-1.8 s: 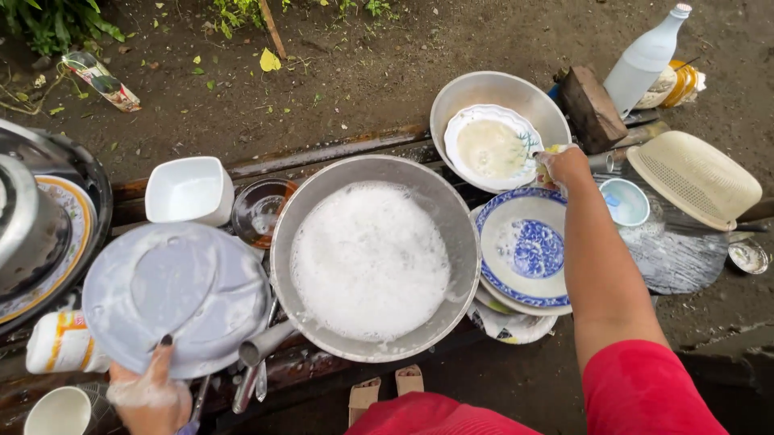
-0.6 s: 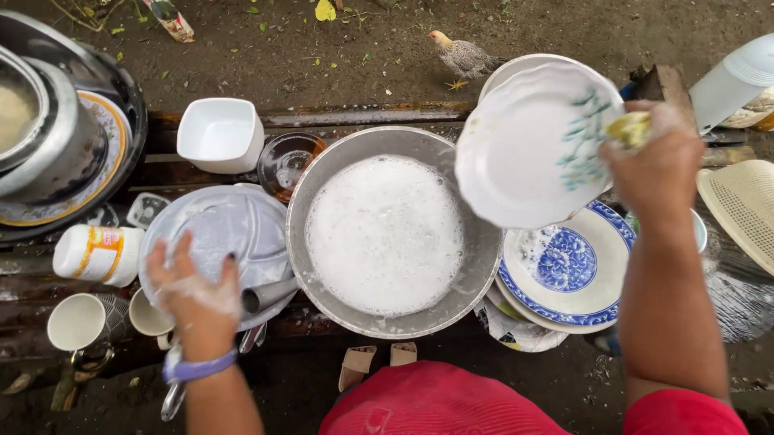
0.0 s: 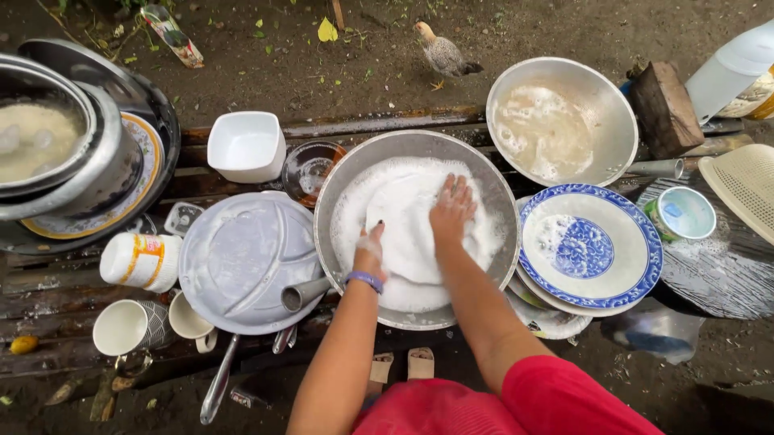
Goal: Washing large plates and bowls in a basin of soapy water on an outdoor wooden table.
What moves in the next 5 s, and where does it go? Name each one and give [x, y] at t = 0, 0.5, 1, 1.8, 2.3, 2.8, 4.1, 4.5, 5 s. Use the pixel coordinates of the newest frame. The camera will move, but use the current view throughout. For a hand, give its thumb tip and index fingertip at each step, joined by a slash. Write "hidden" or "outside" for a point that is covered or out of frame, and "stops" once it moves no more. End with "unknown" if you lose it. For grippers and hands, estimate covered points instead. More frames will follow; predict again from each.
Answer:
white scalloped plate with green bamboo print: [414, 225] [417, 219] [396, 216] [413, 243] [417, 242] [418, 246] [415, 238] [410, 251] [412, 249]
yellow and green sponge: hidden hidden hidden [638, 170] [677, 208] [675, 209] [756, 172] [501, 205] [409, 259]
left hand: [383, 217]/[366, 221] [396, 239]/[378, 228] [379, 252]/[355, 217] [381, 255]/[369, 233] [387, 253]/[374, 234] [387, 254]/[375, 236] [382, 269]/[361, 234] [385, 280]/[366, 242] [391, 277]/[367, 233]
right hand: [445, 197]/[449, 174] [421, 213]/[428, 194] [448, 192]/[446, 182] [679, 180]/[688, 162] [678, 215]/[692, 210] [668, 211]/[688, 216] outside/[754, 153] [531, 188]/[515, 179] [412, 245]/[412, 241]

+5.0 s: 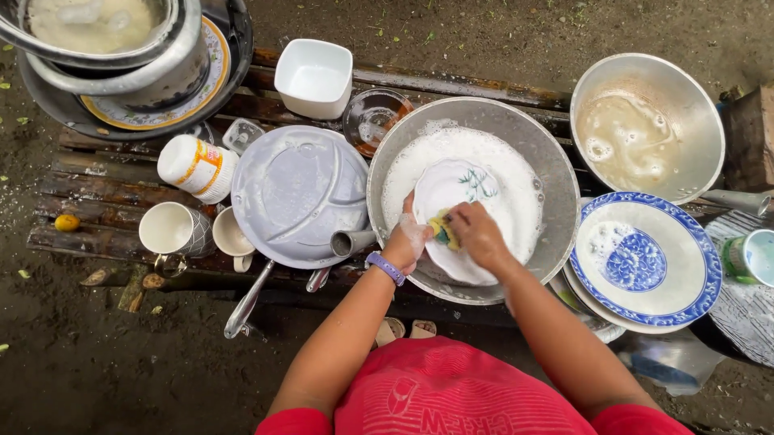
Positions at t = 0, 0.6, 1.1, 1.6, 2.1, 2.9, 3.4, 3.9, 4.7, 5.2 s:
white scalloped plate with green bamboo print: [461, 217] [462, 206] [465, 218] [474, 212] [474, 200] [484, 203] [486, 207] [484, 205] [485, 203] [474, 199]
yellow and green sponge: [444, 230] [457, 247] [446, 187] [467, 179] [467, 179] [467, 179] [467, 179] [467, 179] [450, 178] [439, 156]
left hand: [434, 240]/[417, 191] [429, 225]/[414, 171] [431, 207]/[421, 184] [412, 183]/[433, 189] [408, 193]/[423, 199] [433, 204]/[426, 201] [433, 212]/[421, 202] [425, 213]/[414, 204] [446, 235]/[423, 202] [430, 223]/[414, 191]
right hand: [457, 214]/[457, 211] [455, 240]/[464, 227] [447, 187]/[461, 180] [427, 237]/[423, 224] [432, 233]/[431, 206] [534, 301]/[534, 295] [559, 329]/[556, 317] [564, 320]/[549, 308] [456, 175]/[467, 151] [440, 162]/[452, 138]

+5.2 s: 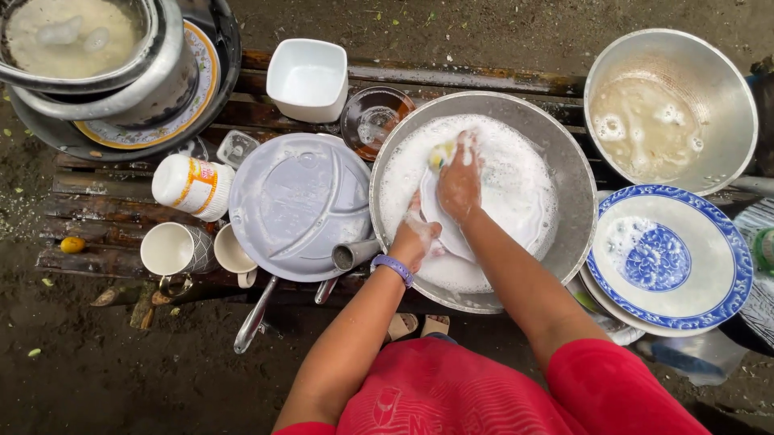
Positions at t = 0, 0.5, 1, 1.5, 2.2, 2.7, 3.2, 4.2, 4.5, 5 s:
white scalloped plate with green bamboo print: [481, 203] [491, 200] [495, 209] [483, 186] [465, 198] [468, 197] [470, 201] [463, 199] [466, 191] [477, 197]
yellow and green sponge: [443, 155] [489, 206] [495, 229] [460, 233] [448, 239] [447, 241] [452, 257] hidden hidden hidden
left hand: [435, 231]/[417, 196] [464, 238]/[438, 207] [453, 212]/[427, 200] [434, 223]/[423, 199] [429, 231]/[414, 201] [428, 233]/[411, 208] [430, 249]/[420, 225] [431, 234]/[408, 207] [442, 229]/[420, 198] [455, 239]/[429, 196]
right hand: [443, 166]/[455, 139] [494, 217]/[491, 190] [498, 247]/[488, 224] [512, 209]/[503, 177] [579, 276]/[572, 257] [582, 342]/[575, 323] [496, 299]/[493, 271] [497, 229]/[501, 208] [469, 230]/[477, 214] [492, 185]/[508, 173]

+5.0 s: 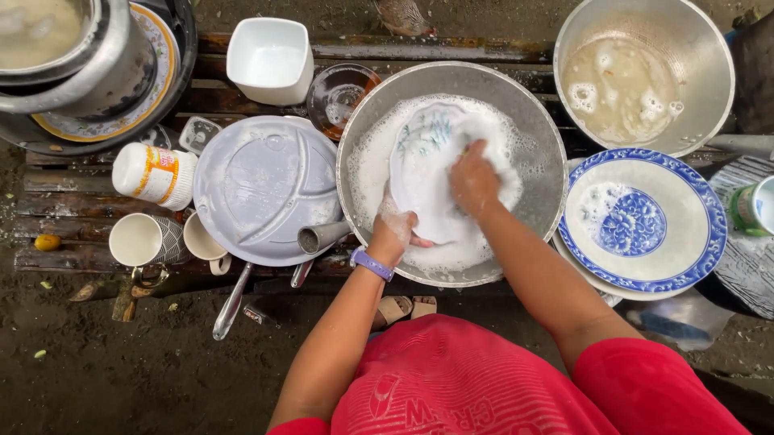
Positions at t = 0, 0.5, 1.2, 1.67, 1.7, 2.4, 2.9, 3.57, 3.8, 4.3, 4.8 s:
white scalloped plate with green bamboo print: [438, 173] [426, 160] [425, 144] [450, 155] [447, 149] [451, 175] [436, 175] [428, 183] [426, 185] [435, 185] [428, 185]
yellow and green sponge: hidden hidden [433, 190] [416, 174] [419, 182] [513, 189] [554, 192] outside outside outside outside
left hand: [416, 217]/[391, 175] [405, 209]/[381, 154] [392, 192]/[385, 171] [420, 217]/[402, 155] [411, 221]/[395, 164] [429, 242]/[408, 196] [411, 242]/[413, 238] [400, 246]/[404, 241] stops
right hand: [457, 160]/[474, 147] [435, 205]/[437, 193] [435, 207]/[431, 195] [428, 205]/[413, 192] [435, 214]/[419, 201] [530, 198]/[518, 165] [553, 205]/[554, 172] outside outside outside outside

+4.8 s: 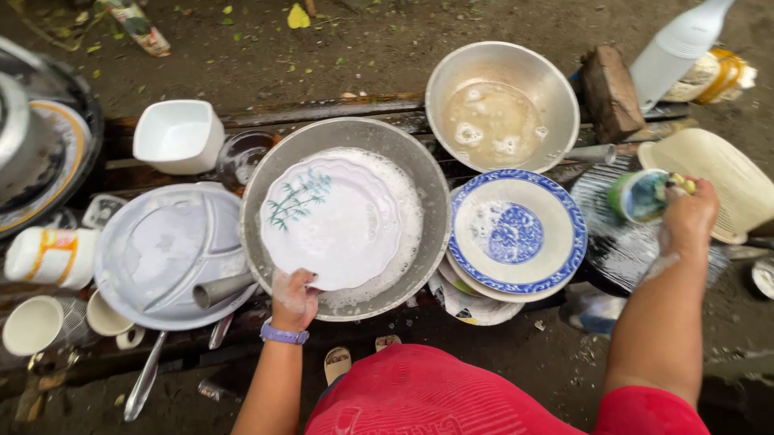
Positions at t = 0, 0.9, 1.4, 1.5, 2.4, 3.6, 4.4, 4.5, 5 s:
white scalloped plate with green bamboo print: [331, 224] [337, 214] [319, 218] [306, 203] [326, 219] [319, 218] [316, 204] [328, 201] [339, 199]
yellow and green sponge: [663, 188] [400, 192] [316, 191] [302, 228] [318, 244] [298, 265] [320, 236] [344, 224] [314, 247]
left hand: [311, 287]/[315, 279] [310, 261]/[302, 261] [285, 269]/[282, 215] [286, 269]/[283, 214] [298, 285]/[295, 226] [293, 245]/[295, 246] [298, 235]/[294, 229] [308, 238]/[307, 231] [299, 235]/[296, 225]
right hand: [668, 187]/[675, 177] [407, 203]/[400, 176] [323, 217]/[309, 200] [311, 250]/[302, 238] [315, 252]/[316, 247] [288, 268]/[300, 259] [320, 260]/[324, 254] [339, 254]/[345, 245] [312, 277]/[307, 254]

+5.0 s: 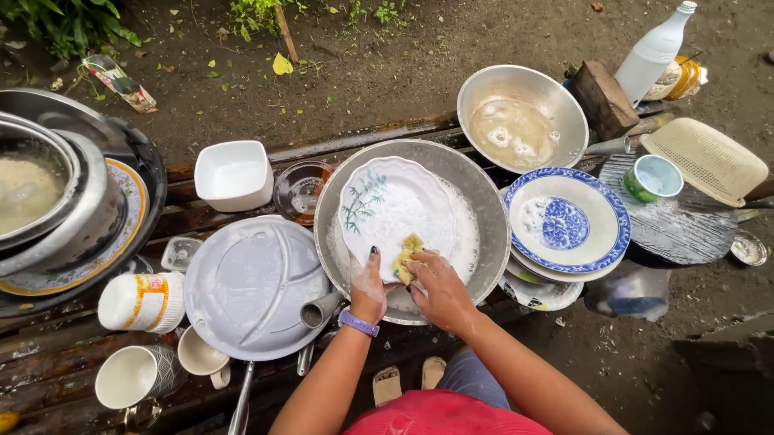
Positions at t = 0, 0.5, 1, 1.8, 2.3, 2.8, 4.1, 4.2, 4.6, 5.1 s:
white scalloped plate with green bamboo print: [398, 217] [395, 220] [400, 218] [405, 214] [407, 210] [408, 221] [427, 223] [421, 208] [444, 218] [402, 218]
yellow and green sponge: [409, 259] [412, 258] [394, 262] [449, 217] [427, 238] [393, 255] [384, 211] [393, 246] [421, 180] [434, 251]
left hand: [367, 256]/[357, 248] [370, 266]/[366, 262] [378, 250]/[363, 240] [386, 242]/[369, 219] [391, 247]/[364, 209] [397, 269]/[368, 213] [405, 242]/[377, 215] [394, 245]/[371, 227] [416, 245]/[397, 231] [376, 262]/[359, 255]
right hand: [411, 287]/[405, 266] [417, 282]/[411, 268] [401, 295]/[394, 277] [438, 239]/[448, 237] [421, 236]/[432, 233] [389, 248]/[395, 252] [394, 228]/[394, 218] [398, 253]/[401, 243] [424, 210]/[427, 196] [435, 281]/[434, 276]

